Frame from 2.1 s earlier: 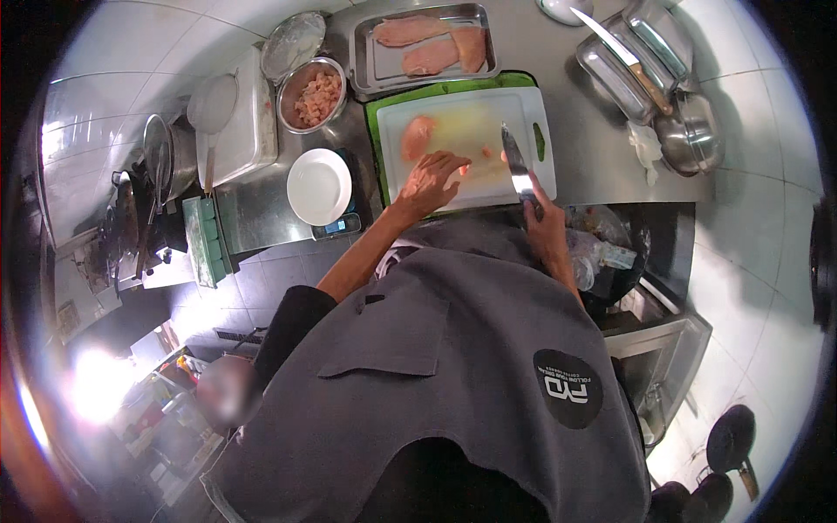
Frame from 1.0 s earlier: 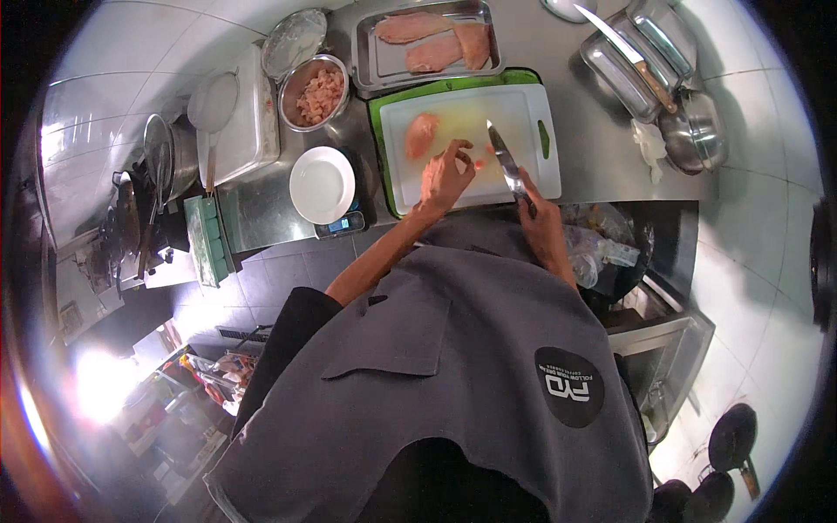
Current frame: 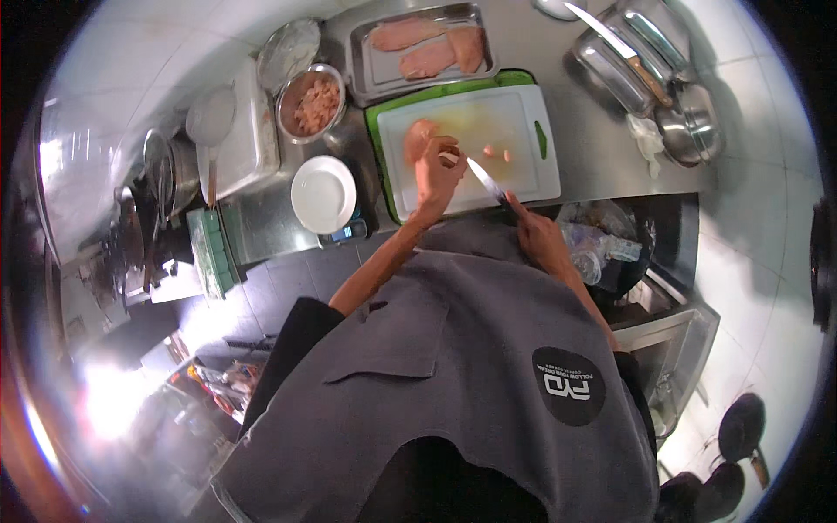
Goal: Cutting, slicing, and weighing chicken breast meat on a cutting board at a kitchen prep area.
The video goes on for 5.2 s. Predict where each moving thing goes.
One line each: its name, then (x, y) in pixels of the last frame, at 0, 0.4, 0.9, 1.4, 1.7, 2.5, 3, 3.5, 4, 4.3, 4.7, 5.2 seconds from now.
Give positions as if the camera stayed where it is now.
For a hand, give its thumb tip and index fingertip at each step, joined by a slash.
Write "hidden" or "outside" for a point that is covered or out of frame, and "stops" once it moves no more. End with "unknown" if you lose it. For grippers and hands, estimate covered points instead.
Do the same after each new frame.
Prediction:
black-handled kitchen knife: (492, 186) (620, 275) (602, 354) (626, 228) (596, 185) (541, 134) (535, 150) (554, 140) (540, 141) (550, 166) (553, 171) (540, 169)
raw chicken breast piece: (417, 139) (417, 139) (417, 139) (417, 139) (417, 139) (417, 139) (415, 135) (437, 150) (434, 160) (449, 155) (453, 149) (436, 169)
small chicken scrap: (454, 157) (620, 256) hidden hidden hidden hidden hidden hidden hidden hidden hidden hidden
small chicken chunks: (497, 153) (497, 153) (497, 153) (494, 162) (448, 178) (303, 105) hidden hidden hidden hidden hidden hidden
left hand: (467, 160)/(455, 143) (615, 259)/(641, 235) (590, 276)/(602, 265) (486, 174)/(496, 161) (448, 189)/(453, 177) (331, 101)/(328, 98) (432, 134)/(430, 128) (461, 155)/(459, 142) (460, 184)/(464, 160) (457, 160)/(452, 154) (472, 158)/(459, 155) (452, 176)/(445, 169)
right hand: (524, 228)/(512, 191) (598, 299)/(622, 288) (591, 358)/(607, 361) (613, 257)/(634, 236) (594, 218)/(610, 191) (551, 168)/(555, 133) (549, 192)/(554, 157) (559, 157)/(560, 125) (555, 183)/(557, 148) (561, 205)/(565, 172) (560, 207)/(568, 175) (551, 202)/(556, 166)

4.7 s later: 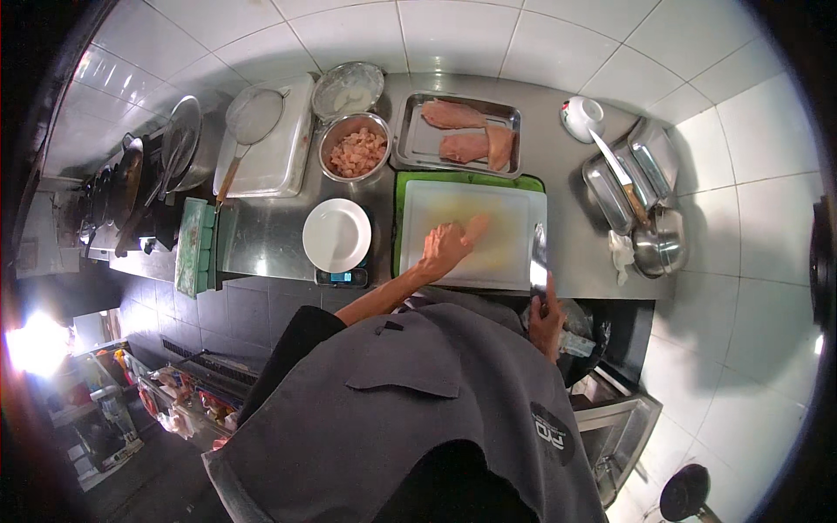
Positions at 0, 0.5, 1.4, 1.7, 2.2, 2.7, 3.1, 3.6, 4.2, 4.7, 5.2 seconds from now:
black-handled kitchen knife: (539, 267) (530, 263) (473, 227) (470, 226) (490, 258) (505, 268) (517, 276) (531, 286) (509, 235) (504, 225) (519, 270)
raw chicken breast piece: (473, 230) (461, 243) (465, 243) (467, 244) (468, 244) (485, 244) (501, 244) stops
chicken end piece: hidden hidden hidden hidden hidden (501, 259) (504, 245) (503, 237) stops
left hand: (471, 240)/(459, 236) (451, 252)/(445, 245) (459, 250)/(470, 232) (460, 253)/(470, 235) (463, 247)/(467, 236) (496, 256)/(496, 249) (487, 257)/(492, 253) (485, 248)/(489, 243) (497, 249)/(503, 239) (497, 246)/(497, 239) (492, 230)/(491, 223)
right hand: (537, 298)/(551, 272) (531, 292)/(543, 263) (484, 257)/(482, 226) (485, 261)/(481, 229) (503, 290)/(498, 258) (523, 312)/(510, 281) (525, 319)/(511, 288) (541, 323)/(542, 293) (516, 266)/(519, 238) (513, 258)/(515, 229) (532, 302)/(527, 271)

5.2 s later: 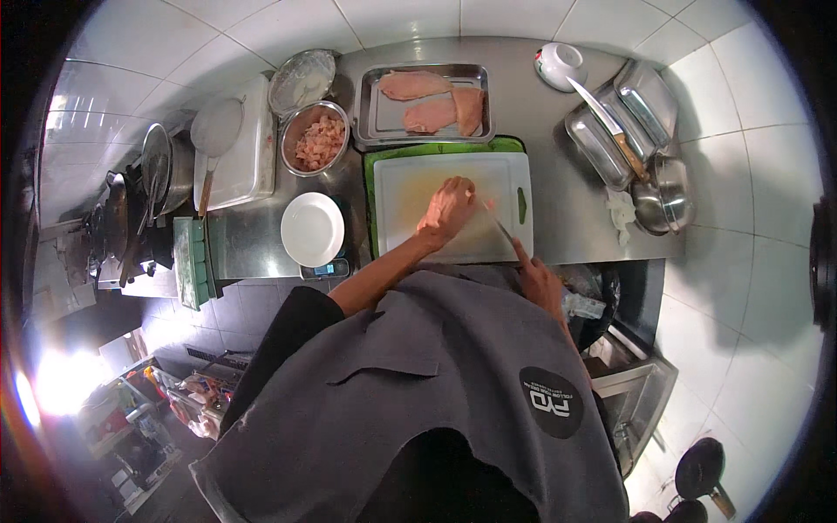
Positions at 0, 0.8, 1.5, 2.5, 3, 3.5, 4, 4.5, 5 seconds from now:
black-handled kitchen knife: (509, 237) (534, 230) (473, 208) (432, 221) (444, 233) (508, 258) (521, 253) (504, 235) (493, 233)
raw chicken breast piece: (433, 213) (433, 213) (420, 228) (424, 223) (429, 222) (435, 217) stops
small chicken slice: hidden hidden hidden hidden hidden (429, 232) (455, 232) (485, 220) (481, 222)
left hand: (474, 198)/(473, 190) (401, 150)/(397, 142) (426, 231)/(424, 222) (429, 240)/(432, 229) (431, 239)/(432, 229) (423, 238)/(427, 227) (449, 237)/(452, 227) (475, 235)/(482, 225) (479, 226)/(481, 217)
right hand: (527, 270)/(518, 238) (544, 265)/(547, 233) (492, 243)/(488, 212) (455, 256)/(444, 226) (467, 263)/(453, 236) (520, 290)/(515, 259) (526, 290)/(533, 260) (517, 270)/(520, 239) (507, 268)/(504, 236)

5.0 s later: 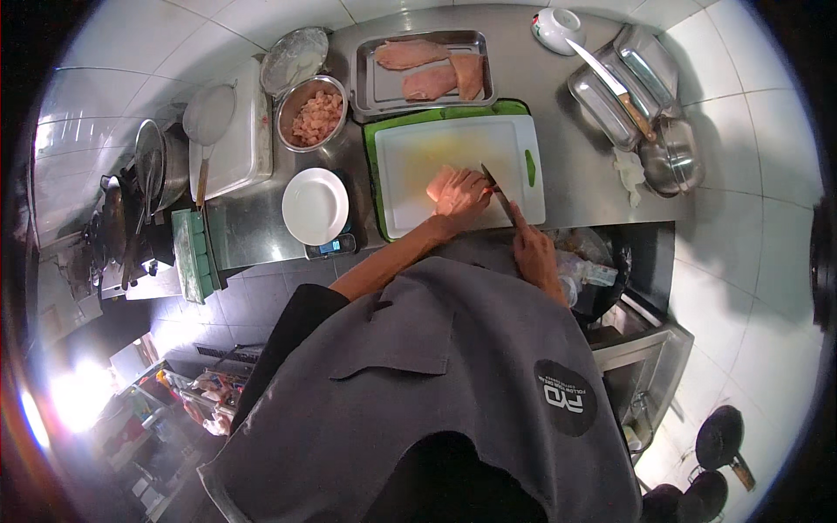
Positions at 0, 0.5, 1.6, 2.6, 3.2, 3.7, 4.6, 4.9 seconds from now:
black-handled kitchen knife: (502, 199) (495, 188) (543, 213) (471, 170) (503, 181) (511, 187) (467, 180) (458, 168)
raw chicken breast piece: (441, 182) (441, 182) (441, 182) (449, 185) (447, 188) (468, 178) stops
small chicken slice: (489, 188) (489, 184) (499, 166) hidden hidden hidden hidden hidden
left hand: (487, 193)/(489, 183) (484, 183)/(479, 177) (494, 173)/(494, 166) (438, 198)/(436, 184) (453, 189)/(453, 178) (442, 203)/(437, 199) (459, 194)/(461, 182) (459, 196)/(463, 182)
right hand: (519, 234)/(514, 200) (516, 228)/(508, 194) (536, 223)/(549, 199) (488, 203)/(484, 172) (510, 210)/(516, 178) (516, 214)/(521, 182) (481, 222)/(478, 189) (472, 203)/(468, 174)

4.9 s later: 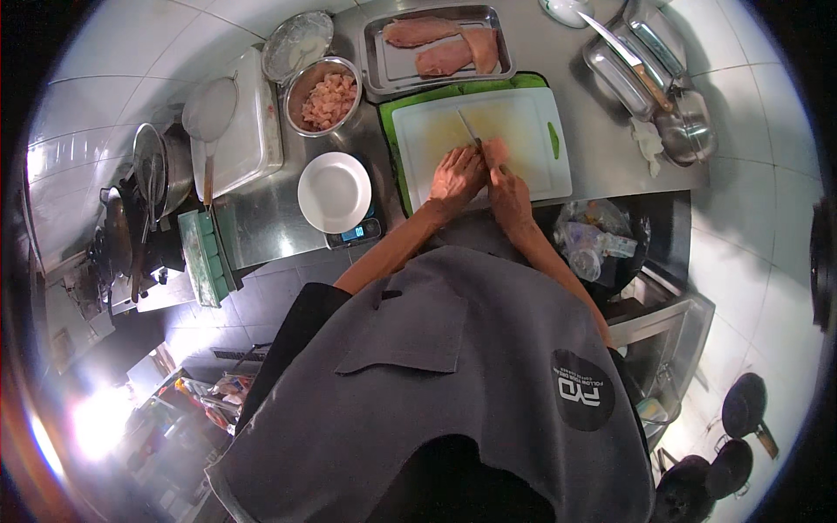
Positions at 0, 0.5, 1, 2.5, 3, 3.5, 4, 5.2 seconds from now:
black-handled kitchen knife: (479, 145) (523, 207) (533, 194) (467, 177) (481, 181) (468, 164) (509, 169) (506, 165)
raw chicken strip: hidden (481, 161) (478, 164) (465, 171) (468, 171) (472, 171) (470, 168) hidden
left hand: (482, 174)/(485, 159) (476, 167)/(481, 151) (474, 173)/(479, 160) (451, 173)/(451, 161) (466, 177)/(465, 165) (460, 175)/(461, 163) (456, 177)/(458, 166) (493, 165)/(495, 153)
right hand: (495, 180)/(490, 151) (547, 243)/(540, 206) (545, 226)/(545, 193) (485, 209)/(478, 177) (497, 215)/(492, 182) (487, 203)/(481, 168) (513, 202)/(519, 169) (516, 192)/(517, 160)

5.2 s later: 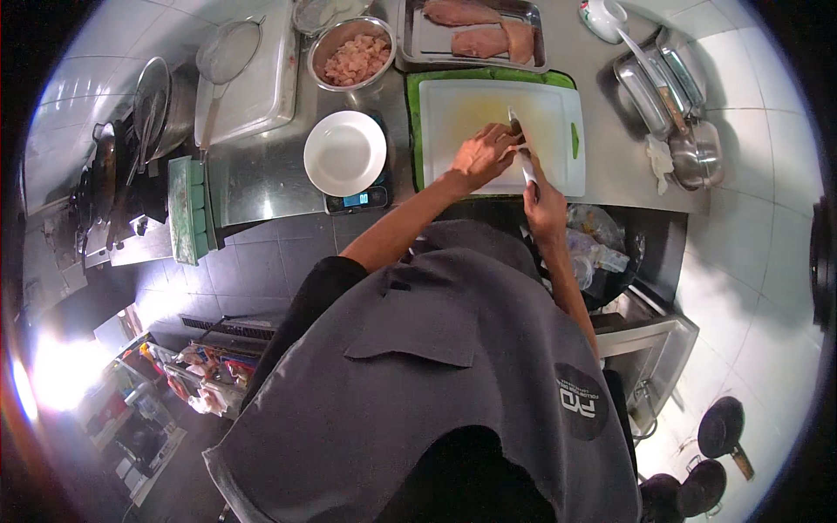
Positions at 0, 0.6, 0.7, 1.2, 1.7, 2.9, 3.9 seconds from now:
black-handled kitchen knife: (524, 156) (510, 126) (511, 132) (545, 196) (505, 171) (499, 165) (491, 154)
raw chicken strip: hidden hidden hidden (508, 145) (478, 158) (479, 151) (476, 149)
left hand: (510, 154)/(514, 143) (510, 157)/(514, 145) (509, 156)/(513, 144) (503, 147)/(510, 136) (471, 166)/(457, 158) (467, 149)/(468, 139) (469, 143)/(468, 133)
right hand: (530, 184)/(536, 152) (520, 167)/(522, 132) (523, 176)/(526, 141) (548, 230)/(554, 196) (518, 206)/(520, 171) (510, 202)/(511, 167) (505, 190)/(501, 157)

